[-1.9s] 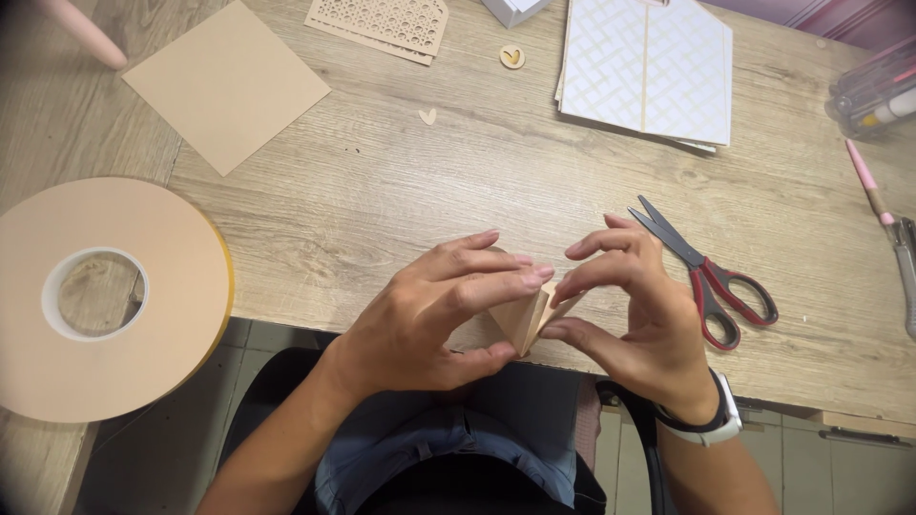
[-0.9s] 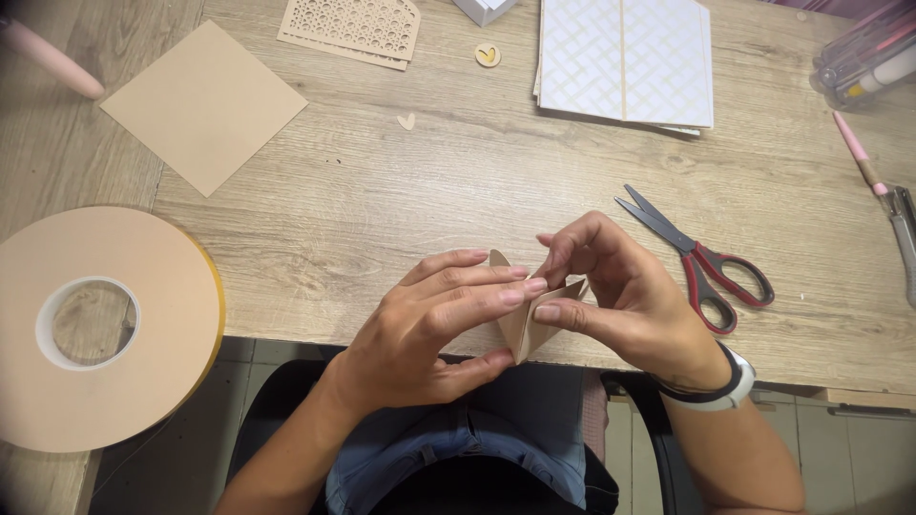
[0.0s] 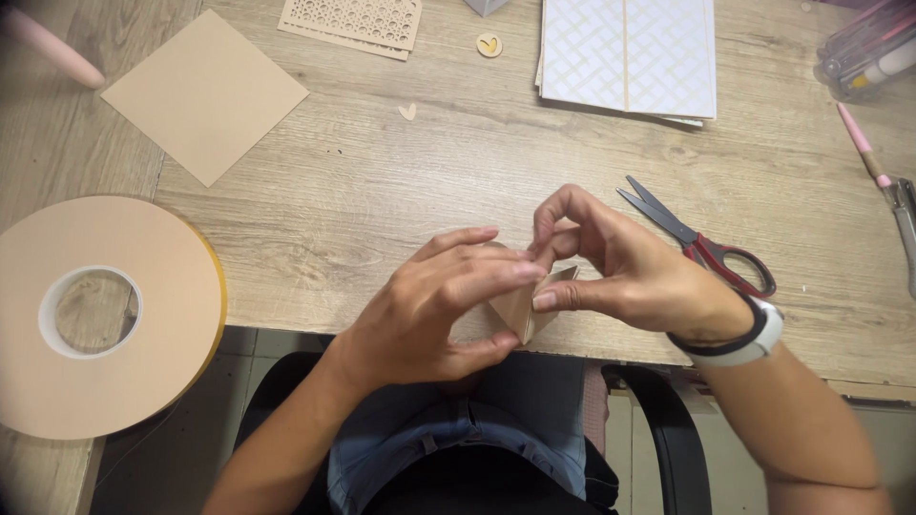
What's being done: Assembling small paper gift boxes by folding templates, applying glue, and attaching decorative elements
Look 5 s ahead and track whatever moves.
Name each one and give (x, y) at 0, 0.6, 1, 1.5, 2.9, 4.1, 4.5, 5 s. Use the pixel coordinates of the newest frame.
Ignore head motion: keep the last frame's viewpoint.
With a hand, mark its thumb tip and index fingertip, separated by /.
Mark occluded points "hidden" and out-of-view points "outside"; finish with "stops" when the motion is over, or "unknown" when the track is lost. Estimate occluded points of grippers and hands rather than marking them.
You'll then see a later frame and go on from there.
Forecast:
tan folded paper box: (527, 303) (534, 295) (532, 292) (529, 293) (523, 280) (478, 290) (440, 316) (498, 298)
left hand: (526, 334)/(523, 279) (529, 320)/(517, 250) (527, 319)/(522, 257) (523, 313)/(518, 261) (519, 302)/(508, 251) (500, 269)/(492, 225) (411, 257)/(424, 216) (492, 304)/(478, 242)
right hand: (536, 308)/(542, 251) (531, 328)/(543, 254) (534, 313)/(547, 245) (533, 281)/(555, 222) (526, 273)/(543, 204) (540, 311)/(555, 248) (486, 347)/(500, 268) (510, 337)/(544, 247)

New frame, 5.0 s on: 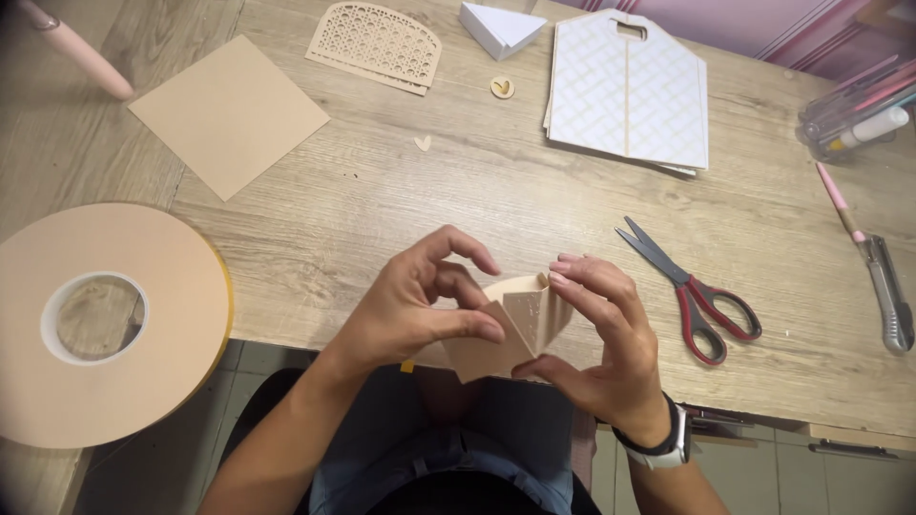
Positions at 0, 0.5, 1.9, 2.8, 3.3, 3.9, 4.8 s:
tan folded paper box: (507, 329) (510, 339) (522, 344) (531, 281) (530, 277) (543, 280) (546, 331)
left hand: (501, 334)/(490, 274) (521, 354)/(502, 272) (530, 336)/(534, 299) (524, 312)/(515, 294) (551, 332)/(546, 273) (532, 338)/(551, 267) (537, 347)/(543, 333)
right hand: (516, 367)/(553, 283) (531, 359)/(549, 296) (542, 379)/(545, 315) (548, 329)/(571, 261) (535, 340)/(564, 264) (542, 345)/(593, 271) (583, 357)/(583, 336)

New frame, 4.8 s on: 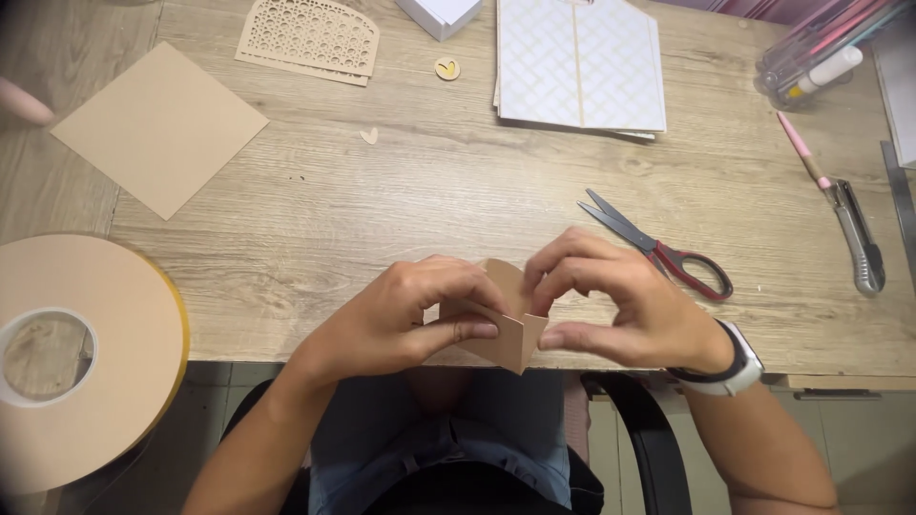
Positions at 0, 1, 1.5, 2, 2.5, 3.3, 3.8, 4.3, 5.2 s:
tan folded paper box: (501, 318) (501, 297) (476, 309) (455, 302) (449, 298) (446, 295) (451, 298) (454, 300) (458, 305)
white glue bottle with yellow tip: (827, 72) (827, 72) (839, 66) (860, 25) (523, 291) (512, 297) (509, 317) (511, 296) (535, 259)
left hand: (495, 335)/(499, 320) (508, 344)/(504, 259) (476, 357)/(485, 267) (466, 351)/(466, 257) (470, 346)/(472, 258) (468, 342)/(478, 258) (470, 345)/(485, 263) (472, 344)/(491, 264) (470, 346)/(493, 268)
right hand: (539, 341)/(540, 319) (558, 295)/(559, 261) (814, 64)/(852, 70) (868, 54)/(858, 69) (537, 298)/(543, 269) (527, 320)/(531, 290) (527, 325)/(529, 288) (520, 325)/(524, 291) (545, 285)/(545, 254)

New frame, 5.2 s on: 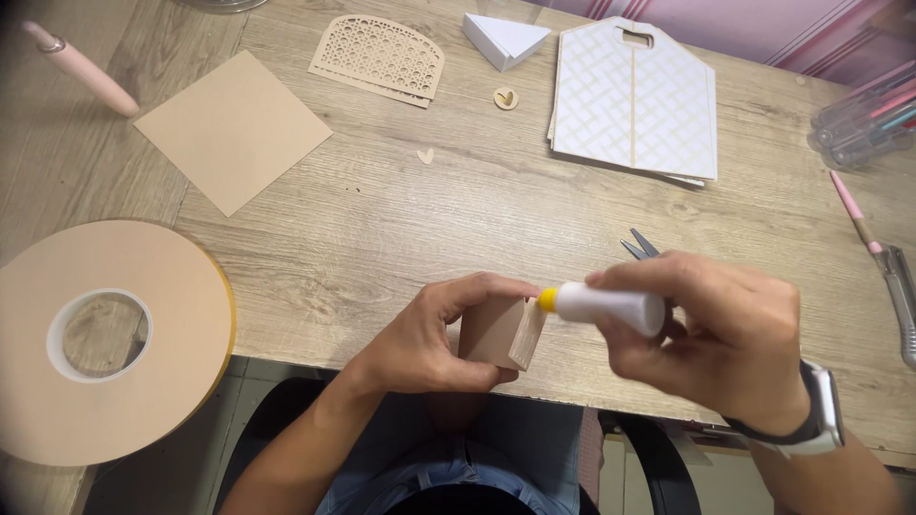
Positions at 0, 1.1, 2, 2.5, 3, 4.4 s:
tan folded paper box: (499, 333) (507, 333) (524, 336) (525, 369) (514, 363) (523, 410)
white glue bottle with yellow tip: (604, 306) (628, 310) outside (913, 150) stops
left hand: (507, 375)/(539, 301) (517, 378)/(548, 303) (527, 381)/(547, 303) (517, 413)/(540, 321) (513, 409)/(513, 321) (540, 397)/(539, 371)
right hand: (593, 325)/(599, 296) (624, 320)/(630, 291) (899, 117)/outside (576, 356)/(562, 309) (584, 386)/(580, 365) (552, 392)/(583, 346)

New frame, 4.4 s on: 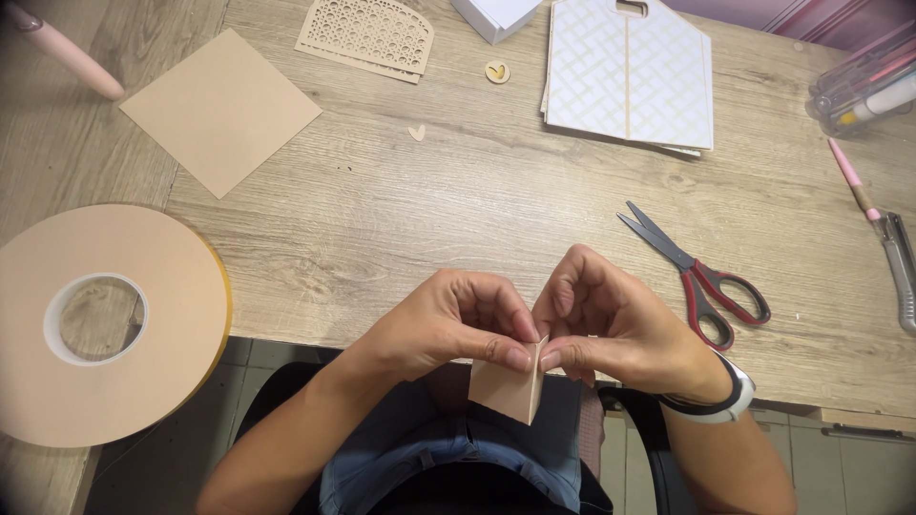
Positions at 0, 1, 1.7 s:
tan folded paper box: (511, 378) (530, 251) (522, 254)
left hand: (527, 364)/(527, 339) (538, 304)/(533, 287) (529, 308)/(513, 287)
right hand: (540, 359)/(571, 313) (557, 300)/(559, 293) (544, 307)/(545, 260)

